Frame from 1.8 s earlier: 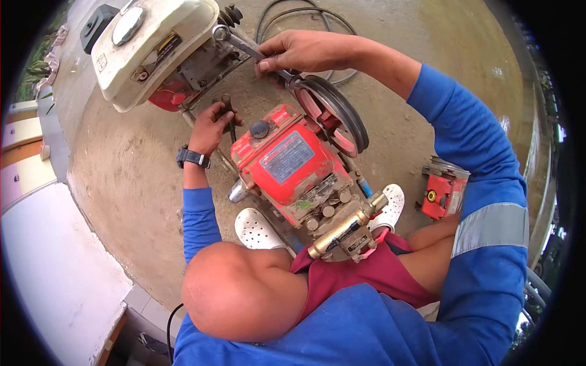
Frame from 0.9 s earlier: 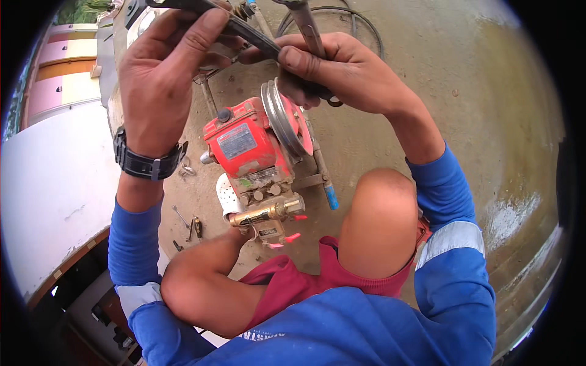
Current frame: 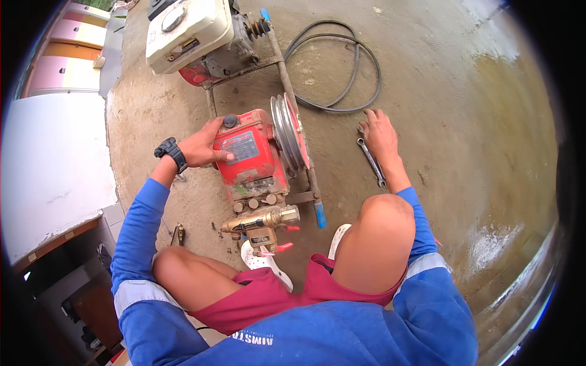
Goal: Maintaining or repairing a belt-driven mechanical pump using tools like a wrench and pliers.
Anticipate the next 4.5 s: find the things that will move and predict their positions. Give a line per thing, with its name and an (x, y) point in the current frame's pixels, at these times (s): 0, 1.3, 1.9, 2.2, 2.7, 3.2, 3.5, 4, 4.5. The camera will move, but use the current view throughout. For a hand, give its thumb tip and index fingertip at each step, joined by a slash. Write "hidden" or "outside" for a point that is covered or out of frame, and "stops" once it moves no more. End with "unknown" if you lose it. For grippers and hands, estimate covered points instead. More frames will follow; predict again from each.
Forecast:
black rubber V-belt: (330, 68) (199, 2) outside (200, 4) outside (212, 11) (214, 19) (213, 18) (218, 18)
black rubber V-belt: (330, 72) outside outside outside (212, 6) (212, 16) (214, 22) (215, 23) (220, 24)
left hand: (232, 157)/(230, 117) (188, 27)/(142, 31) (85, 79)/(103, 78) (79, 75)/(100, 84) (103, 73)/(107, 69) (97, 74)/(105, 77) (102, 87)/(105, 87) (111, 86)/(107, 81) (113, 84)/(110, 76)

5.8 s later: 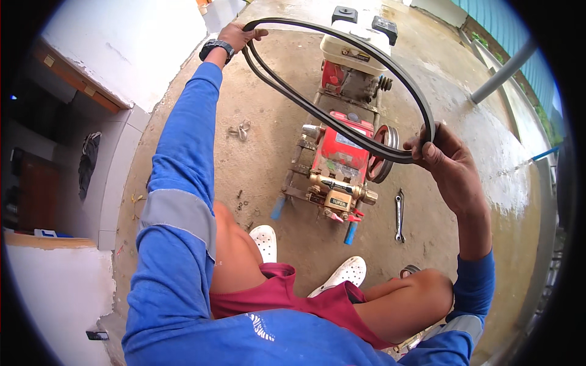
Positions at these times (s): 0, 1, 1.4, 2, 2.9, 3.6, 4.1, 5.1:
black rubber V-belt: (339, 90) (316, 90) (326, 105) (341, 105) (426, 123) (414, 230) (401, 235) (396, 234)
black rubber V-belt: (337, 92) (313, 94) (324, 109) (339, 108) (424, 125) (412, 234) (400, 237) (395, 237)
left hand: (262, 28)/(260, 33) (252, 30)/(255, 33) (252, 48)/(255, 45) (264, 54)/(267, 50) (353, 46)/(367, 53) (419, 207)/(419, 196) (330, 126)/(321, 109) (335, 121)/(327, 116)
right hand: (427, 144)/(418, 137) (387, 164)/(381, 154) (415, 150)/(401, 157) (435, 128)/(431, 150) (466, 153)/(459, 151) (451, 221)/(450, 221) (439, 226)/(441, 226) (429, 226)/(434, 225)

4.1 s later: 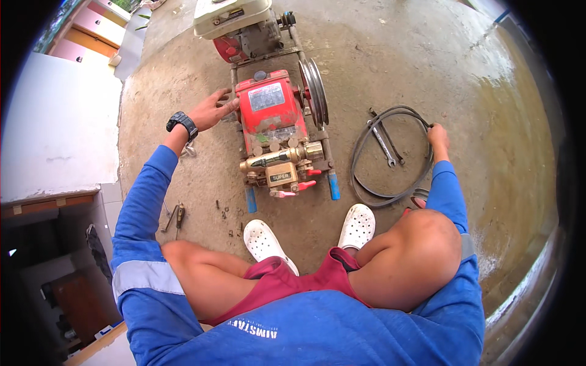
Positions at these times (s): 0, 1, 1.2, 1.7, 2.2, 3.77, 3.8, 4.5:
red pump with pulley and brass manifold: (272, 115) (272, 115) (272, 115) (272, 115) (274, 114) (281, 113) (283, 114) (285, 110)
left hand: (239, 100)/(228, 88) (241, 92)/(240, 89) (243, 88)/(241, 88) (233, 91)/(235, 95) (243, 139)/(242, 134) (246, 121)/(252, 129) (247, 120)/(252, 128) (248, 124)/(246, 122)
right hand: (430, 126)/(432, 125) (419, 130)/(424, 127) (420, 129)/(426, 127) (394, 100)/(400, 97) (315, 83)/(315, 73) (312, 94)/(308, 78) (313, 95)/(309, 79) (311, 88)/(312, 82)

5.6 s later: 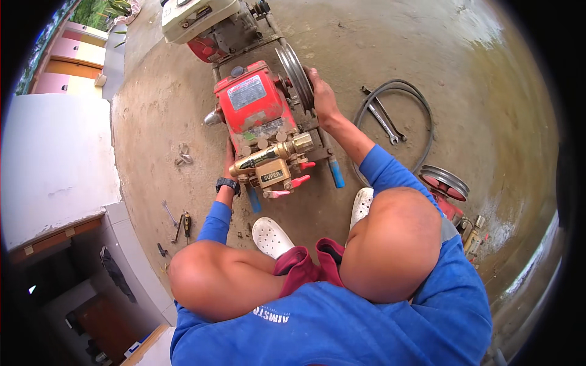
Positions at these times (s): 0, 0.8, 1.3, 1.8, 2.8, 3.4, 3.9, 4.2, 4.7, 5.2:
black rubber V-belt: (393, 133) (393, 133) (393, 133) (393, 133) (394, 128) (380, 17) (286, 20) (285, 27) (285, 44) (282, 49)
left hand: (244, 146)/(231, 131) (223, 124)/(246, 114) (235, 146)/(228, 137) (253, 154)/(245, 141) (229, 138)/(245, 129) (228, 137)/(247, 129) (248, 146)/(235, 134) stops
right hand: (314, 68)/(298, 66) (321, 58)/(315, 54) (321, 57)/(315, 56) (333, 47)/(321, 45) (358, 116)/(366, 119) outside outside/(283, 0) (286, 11)/(277, 13) (311, 62)/(313, 60) (308, 83)/(311, 70)

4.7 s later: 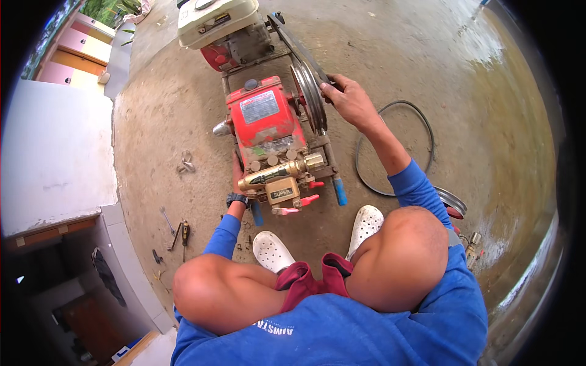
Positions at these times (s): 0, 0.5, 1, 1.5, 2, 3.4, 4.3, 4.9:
black rubber V-belt: (299, 60) (301, 66) (304, 69) (308, 68) (309, 75) (298, 76) (308, 77) (309, 75)
red pump with pulley and brass manifold: (266, 125) (266, 125) (266, 125) (266, 125) (266, 125) (252, 130) (258, 130) (255, 123)
right hand: (323, 81)/(325, 79) (321, 102)/(325, 89) (317, 110)/(319, 92) (321, 120)/(324, 105) (315, 133)/(328, 114) (311, 109)/(307, 114) (314, 108)/(308, 108) (312, 108)/(304, 108)

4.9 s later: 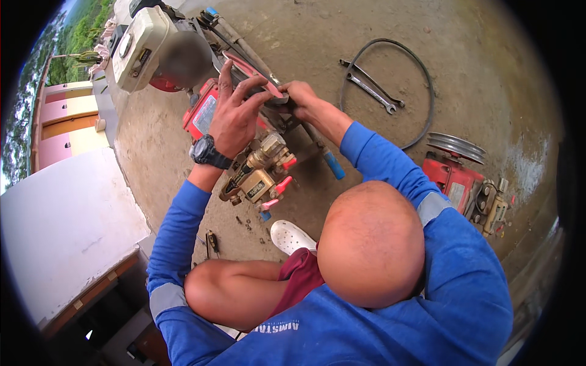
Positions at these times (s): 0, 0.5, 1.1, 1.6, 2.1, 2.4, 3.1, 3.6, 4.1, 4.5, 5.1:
black rubber V-belt: (242, 64) (244, 62) (242, 64) (240, 64) (241, 63) (244, 63) (228, 66) stops
red pump with pulley and brass manifold: (225, 126) (227, 125) (224, 127) (223, 128) (222, 126) (225, 126) (230, 129) (240, 116) (235, 125) (233, 120) (237, 104)
left hand: (257, 102)/(270, 94) (269, 108)/(279, 95) (267, 111)/(272, 104) (268, 112)/(272, 102) (269, 110)/(270, 103) (271, 110)/(273, 104) (187, 133)/(182, 128) (195, 120)/(204, 118) (220, 158)/(217, 151) (249, 174)/(246, 166) (265, 173)/(241, 162)
right hand: (279, 86)/(271, 89) (278, 87)/(268, 90) (285, 92)/(272, 96) (280, 92)/(269, 97) (280, 95)/(267, 97) (278, 92)/(262, 91) (262, 53)/(256, 55) (252, 43)/(247, 50) (251, 49)/(246, 54) (248, 53)/(244, 52) (241, 65)/(239, 65)

